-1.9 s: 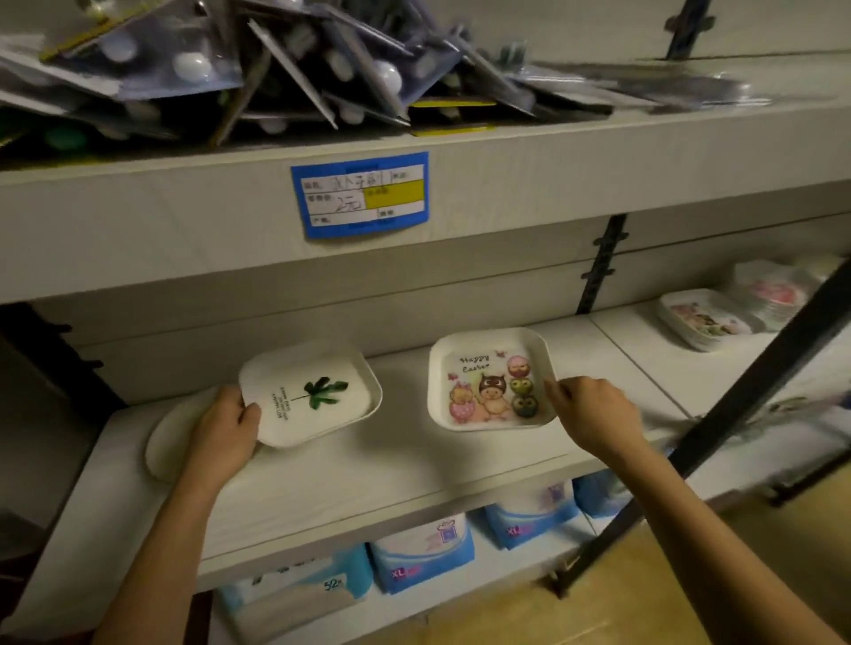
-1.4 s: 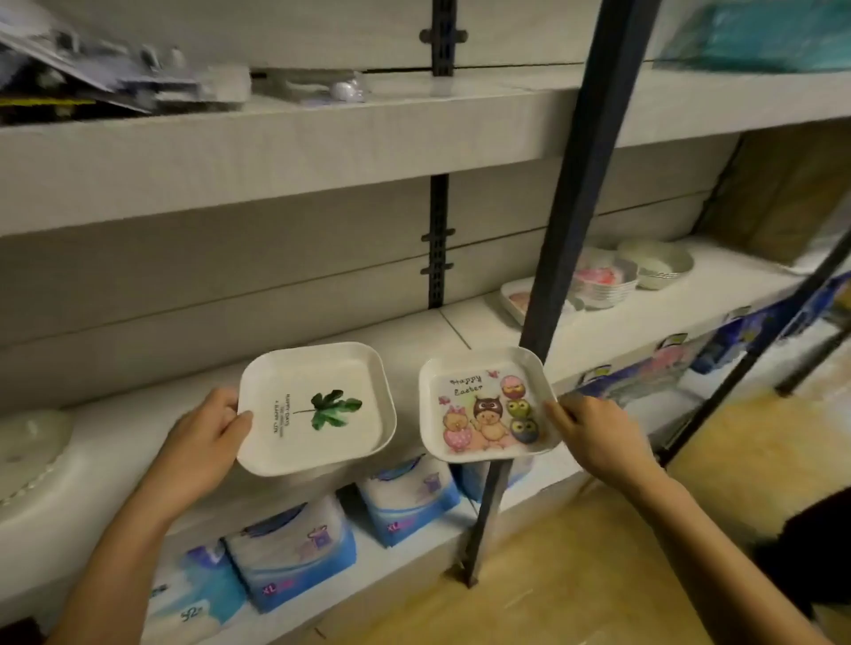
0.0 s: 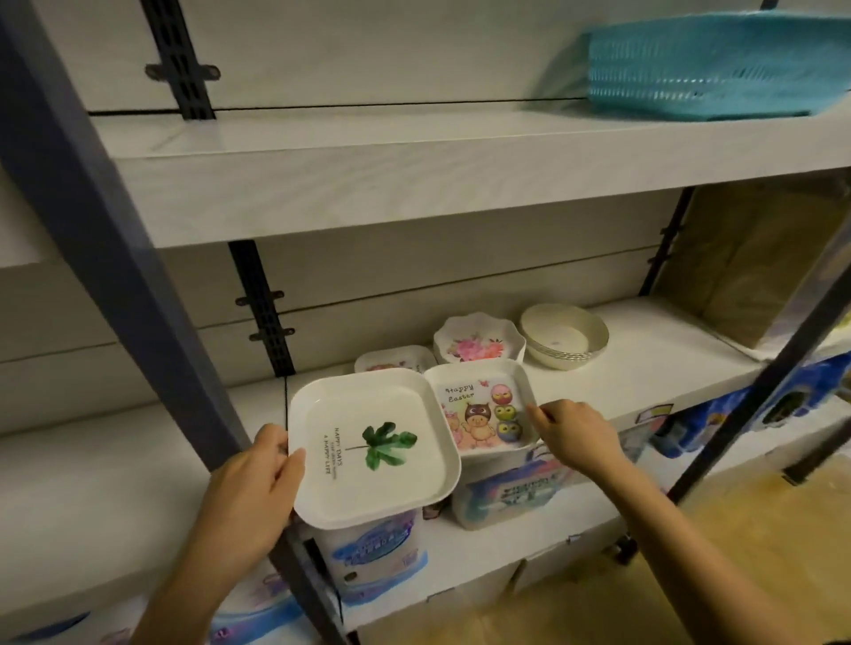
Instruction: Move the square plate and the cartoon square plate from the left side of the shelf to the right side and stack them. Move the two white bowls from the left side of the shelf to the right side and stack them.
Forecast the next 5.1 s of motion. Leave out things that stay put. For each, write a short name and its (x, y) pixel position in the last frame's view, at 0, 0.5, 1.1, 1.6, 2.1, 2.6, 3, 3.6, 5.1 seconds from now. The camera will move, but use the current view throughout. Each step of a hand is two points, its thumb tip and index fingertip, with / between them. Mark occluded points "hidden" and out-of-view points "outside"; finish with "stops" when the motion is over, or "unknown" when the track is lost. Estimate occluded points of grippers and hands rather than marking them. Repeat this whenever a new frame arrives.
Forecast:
square plate with green leaf print: (372, 446) (364, 394) (376, 377) (391, 376) (388, 370) stops
square Happy Easter cartoon plate: (484, 407) (425, 366) (431, 363) hidden hidden hidden hidden hidden hidden
left hand: (304, 445)/(303, 450) (309, 401)/(309, 411) (328, 383)/(328, 393) (356, 365)/(352, 371) (367, 372)/(353, 374) (324, 446)/(313, 459) (109, 599)/(90, 628) outside outside
right hand: (524, 401)/(538, 441) (443, 362)/(453, 377) (452, 365)/(463, 388) (507, 367)/(505, 378) (509, 364)/(505, 377) (429, 399)/(421, 410) (290, 495)/(285, 501) outside outside

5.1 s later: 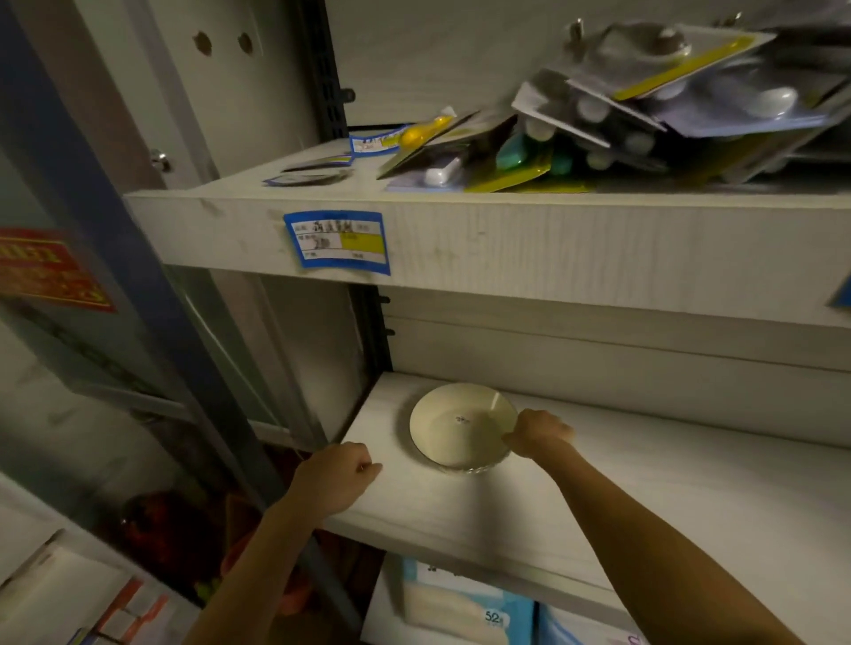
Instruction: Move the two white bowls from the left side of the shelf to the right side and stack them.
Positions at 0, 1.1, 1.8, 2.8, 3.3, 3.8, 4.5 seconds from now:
round white bowl with dark rim: (463, 426) (712, 527) outside hidden hidden outside outside
round white bowl with dark rim: hidden (465, 430) outside hidden outside outside outside
left hand: (381, 459)/(369, 474) (426, 458)/(428, 451) (806, 643)/(812, 642) outside outside outside outside
right hand: (512, 437)/(521, 435) (826, 576)/(813, 613) outside unknown

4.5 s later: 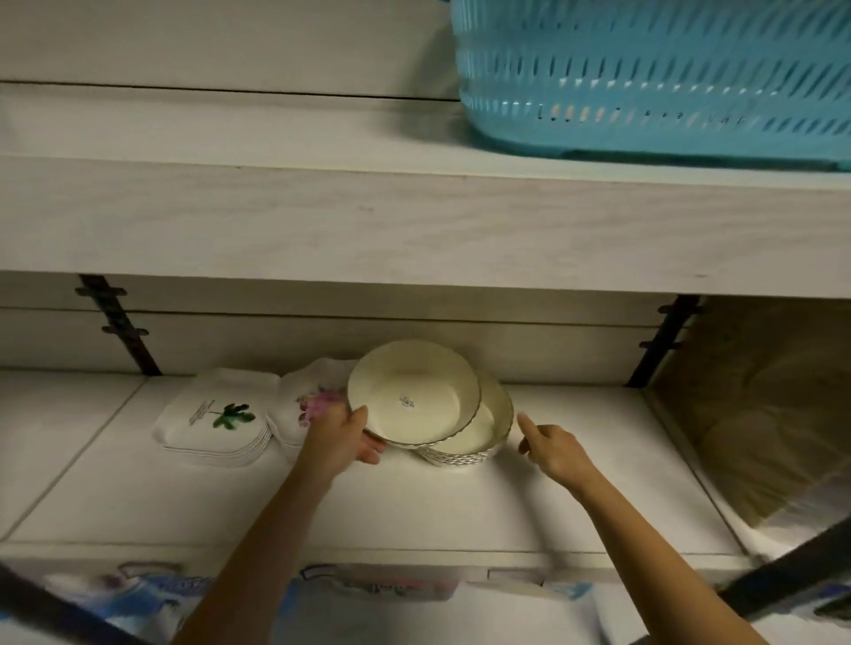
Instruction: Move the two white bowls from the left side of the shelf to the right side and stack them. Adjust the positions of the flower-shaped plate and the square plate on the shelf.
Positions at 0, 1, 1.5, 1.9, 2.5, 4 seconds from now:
round white bowl with dark rim: (414, 392) (454, 408) (464, 435) (298, 417) (89, 439) (75, 458)
stack of round white bowls: (465, 450) (457, 454) (466, 498) (292, 492) (71, 510) (94, 499)
left hand: (362, 408)/(372, 411) (417, 436)/(413, 424) (406, 455)/(408, 433) (219, 444)/(227, 428) outside/(6, 456) (237, 424)/(243, 429)
right hand: (519, 410)/(515, 454) (492, 428)/(496, 412) (516, 465)/(506, 436) (339, 445)/(335, 409) (101, 461)/(112, 442) (344, 416)/(380, 395)

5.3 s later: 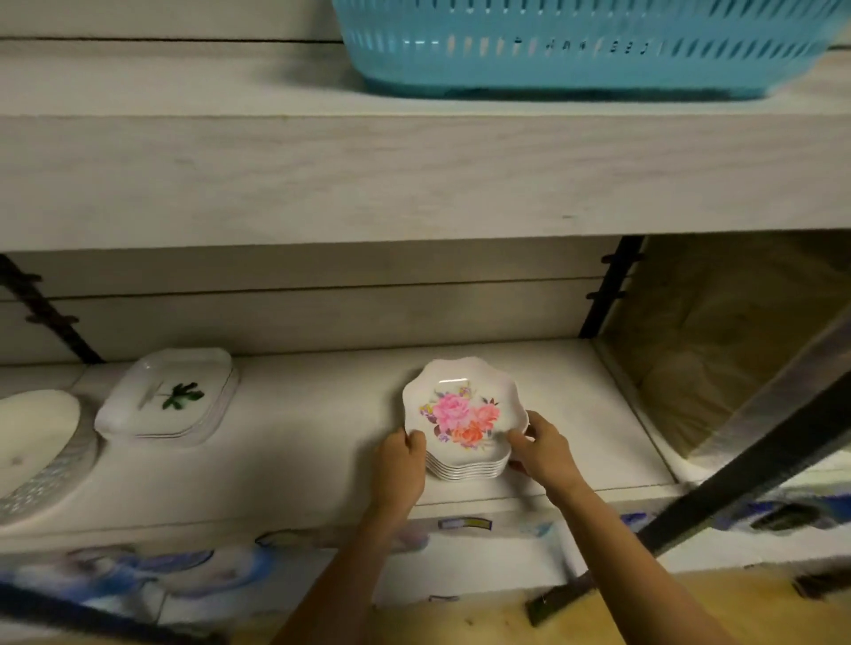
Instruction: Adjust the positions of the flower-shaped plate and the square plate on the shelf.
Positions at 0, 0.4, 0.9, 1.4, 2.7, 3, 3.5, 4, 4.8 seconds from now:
square plate with green leaf print: (168, 394) (168, 394) (168, 394) (183, 392) (273, 420) (291, 438) (298, 439) (307, 439) (307, 439)
round white bowl with dark rim: (29, 446) (29, 446) (29, 446) (29, 446) (29, 446) (29, 446) (29, 446) (29, 446) (54, 446)
stack of round white bowls: (53, 481) (53, 481) (53, 481) (53, 481) (53, 481) (53, 481) (53, 481) (53, 481) (42, 505)
stack of square white plates: (170, 438) (170, 438) (170, 438) (189, 443) (288, 481) (302, 492) (318, 487) (352, 485) (352, 485)
left hand: (411, 432)/(418, 454) (408, 418)/(397, 443) (211, 409)/(209, 401) (128, 392)/(128, 373) (230, 466)/(202, 451) (218, 455)/(217, 441) (225, 452)/(223, 480) (1, 434)/outside outside
right hand: (504, 429)/(510, 416) (493, 411)/(509, 392) (314, 395)/(314, 383) (200, 403)/(230, 394) (287, 453)/(304, 466) (332, 439)/(347, 436) (344, 432)/(349, 430) (153, 439)/(179, 409) (59, 462)/(105, 422)

